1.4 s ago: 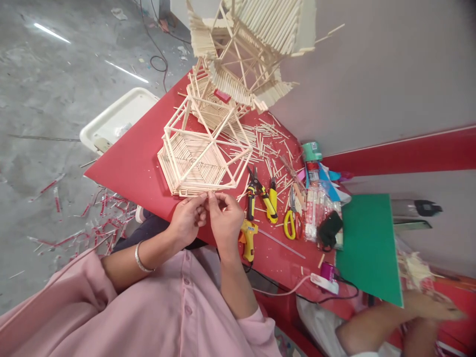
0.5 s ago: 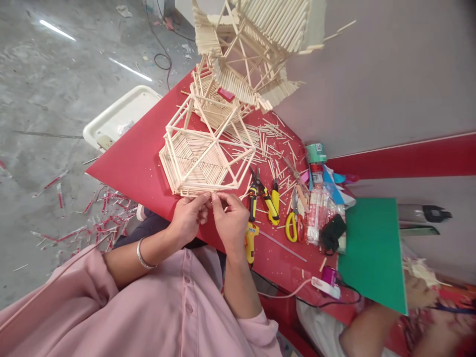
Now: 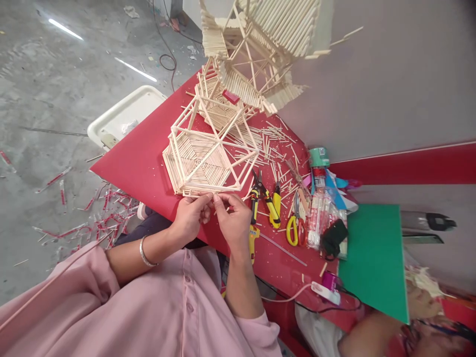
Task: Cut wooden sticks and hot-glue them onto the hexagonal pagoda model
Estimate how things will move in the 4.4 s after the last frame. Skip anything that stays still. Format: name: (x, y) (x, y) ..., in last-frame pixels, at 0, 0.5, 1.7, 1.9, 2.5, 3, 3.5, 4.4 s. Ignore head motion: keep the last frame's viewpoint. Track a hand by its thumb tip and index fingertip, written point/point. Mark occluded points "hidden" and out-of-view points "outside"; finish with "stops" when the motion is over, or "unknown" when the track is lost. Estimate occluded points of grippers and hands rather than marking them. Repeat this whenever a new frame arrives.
yellow and black cutting pliers: (259, 191) (259, 191) (259, 191) (259, 191) (259, 191) (325, 210) (256, 249) (219, 269)
short wooden stick: (213, 196) (212, 196) hidden hidden (220, 194) (223, 206) (212, 225) (204, 222)
left hand: (216, 193)/(211, 200) (215, 196)/(210, 201) (209, 209)/(205, 214) (214, 208)/(210, 214) (214, 204)/(209, 205) (213, 208)/(214, 209) (207, 227)/(204, 227) (201, 222)/(199, 224)
right hand: (217, 195)/(213, 197) (217, 196)/(215, 199) (238, 211)/(234, 209) (264, 220)/(260, 217) (248, 207)/(273, 191) (326, 231)/(305, 208) (247, 280)/(241, 258) (218, 295)/(212, 281)

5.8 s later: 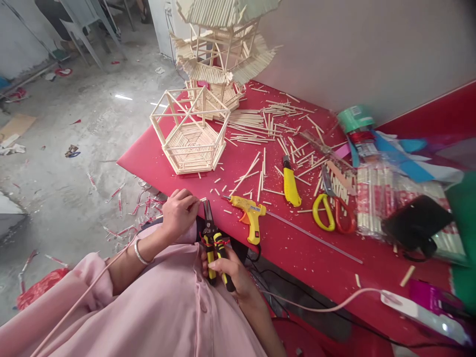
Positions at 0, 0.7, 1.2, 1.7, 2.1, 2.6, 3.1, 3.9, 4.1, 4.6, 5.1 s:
yellow and black cutting pliers: (212, 240) (214, 230) (211, 225) (211, 223) (211, 226) (214, 226) (217, 229) (238, 223) (238, 223) (271, 172) (264, 165)
short wooden stick: (202, 200) (205, 199) (201, 194) (202, 194) (202, 196) (205, 195) (208, 192) (228, 185) (222, 184) (216, 182) (209, 175)
left hand: (198, 199)/(199, 205) (200, 198)/(202, 200) (196, 194)/(200, 197) (198, 193)/(202, 197) (200, 193)/(198, 204) (202, 192)/(202, 197) (205, 191)/(205, 193) (225, 185)/(230, 189) (220, 185)/(225, 192) (219, 182)/(216, 190) (213, 175)/(213, 181)
right hand: (211, 264)/(206, 247) (207, 253)/(212, 218) (204, 247)/(214, 212) (204, 245)/(209, 211) (206, 245)/(215, 211) (206, 246)/(217, 211) (207, 258)/(204, 239) (231, 244)/(237, 214) (236, 246)/(242, 212) (264, 185)/(284, 170) (212, 175)/(211, 177)

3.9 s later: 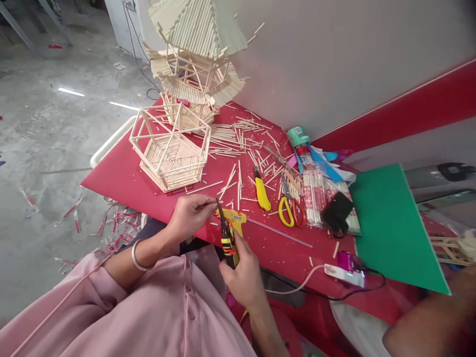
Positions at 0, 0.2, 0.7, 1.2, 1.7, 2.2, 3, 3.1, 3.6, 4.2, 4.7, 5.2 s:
yellow and black cutting pliers: (226, 236) (226, 235) (246, 182) (240, 175) stops
short wooden stick: (217, 203) (212, 203) (207, 203) (198, 195) (190, 183) (189, 183) (186, 183) (185, 185) (186, 184) (189, 186) stops
left hand: (215, 204)/(218, 206) (210, 204)/(214, 210) (211, 203)/(206, 209) (204, 196)/(202, 200) (187, 178)/(193, 186) (185, 177)/(187, 190) (183, 179)/(186, 185) (182, 179)/(185, 185) (185, 180)/(186, 185) (191, 179)/(186, 185) (193, 179)/(188, 183) (189, 182)/(184, 184)
right hand: (224, 258)/(225, 227) (228, 259)/(228, 224) (242, 195)/(256, 180) (201, 195)/(199, 195) (193, 178)/(195, 181) (194, 181)/(192, 183) (191, 180)/(188, 182) (190, 180)/(187, 183) (190, 183)/(186, 184) (195, 188)/(190, 181) (234, 237)/(241, 227) (231, 232)/(236, 225)

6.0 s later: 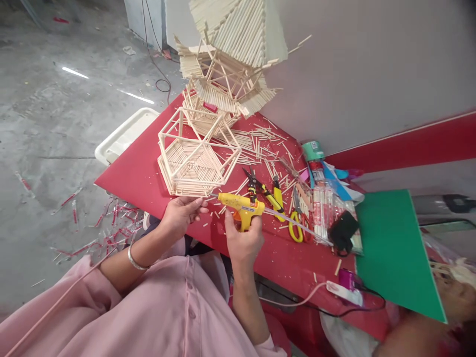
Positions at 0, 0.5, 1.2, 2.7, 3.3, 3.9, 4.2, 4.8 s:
yellow hot glue gun: (244, 206) (241, 209) (248, 216) (237, 205) (237, 204) (237, 211) (236, 210) (236, 216)
short wooden stick: (208, 199) (204, 202) (208, 209) (203, 201) stops
left hand: (207, 199)/(203, 200) (207, 206)/(201, 205) (210, 212)/(204, 210) (203, 203)/(199, 204) stops
right hand: (227, 210)/(239, 215) (231, 214)/(242, 214) (240, 222)/(246, 222) (234, 209)/(241, 208) (234, 207)/(240, 210) (235, 216)/(240, 218) (235, 217)/(238, 217) (234, 221)/(242, 221)

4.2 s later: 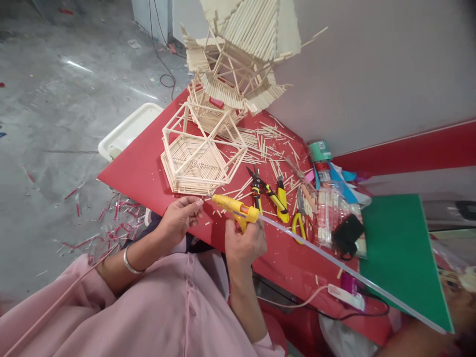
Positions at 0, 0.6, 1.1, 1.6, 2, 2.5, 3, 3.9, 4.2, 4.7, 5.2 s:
yellow hot glue gun: (239, 209) (239, 215) (257, 238) stops
short wooden stick: (205, 200) (207, 202) (209, 201) (206, 211) (208, 199) stops
left hand: (204, 201)/(199, 204) (205, 202)/(200, 203) (210, 205)/(201, 200) (207, 214)/(207, 206) (209, 209)/(206, 199) (209, 203)/(201, 208) (208, 202)/(201, 208) (209, 202)/(202, 207) (208, 201)/(202, 207) (207, 202)/(204, 207) (207, 205)/(206, 201)
right hand: (238, 216)/(242, 217) (237, 220)/(245, 221) (251, 246)/(252, 243) (208, 213)/(205, 214) (212, 198)/(211, 202) (211, 191)/(210, 194) (210, 191)/(210, 195) (211, 190)/(209, 192) (211, 191)/(209, 192) (213, 195)/(211, 194) (216, 200)/(212, 196)

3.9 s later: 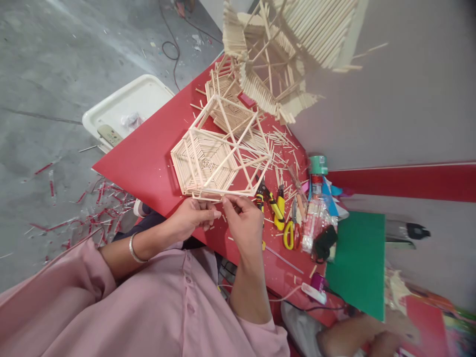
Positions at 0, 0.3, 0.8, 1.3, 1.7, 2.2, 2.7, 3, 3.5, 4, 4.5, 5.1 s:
yellow hot glue gun: (263, 245) (263, 245) (263, 245) (263, 245) (263, 245) (251, 241) (281, 251) (272, 232) (269, 228) (265, 230) stops
short wooden stick: (218, 202) (218, 202) (219, 203) (221, 206) (220, 210) (220, 214) (219, 219) (218, 220) (220, 221) (225, 225) (227, 236) (226, 232)
left hand: (227, 213)/(215, 216) (226, 212)/(215, 215) (225, 213)/(217, 215) (224, 215)/(218, 208) (222, 223)/(205, 224) (228, 217)/(209, 223) (229, 221)/(210, 222) (227, 220)/(213, 220) (222, 218)/(208, 223) (232, 229)/(213, 228) (236, 242)/(218, 235) (235, 238)/(218, 236)
right hand: (226, 198)/(221, 198) (226, 198)/(221, 197) (228, 203)/(223, 200) (232, 210)/(225, 204) (270, 251)/(264, 243) (251, 255)/(253, 246) (265, 260)/(267, 251) (248, 229)/(260, 239) (248, 224)/(257, 233) (250, 228)/(252, 234) (249, 228)/(251, 227) (246, 229)/(248, 234)

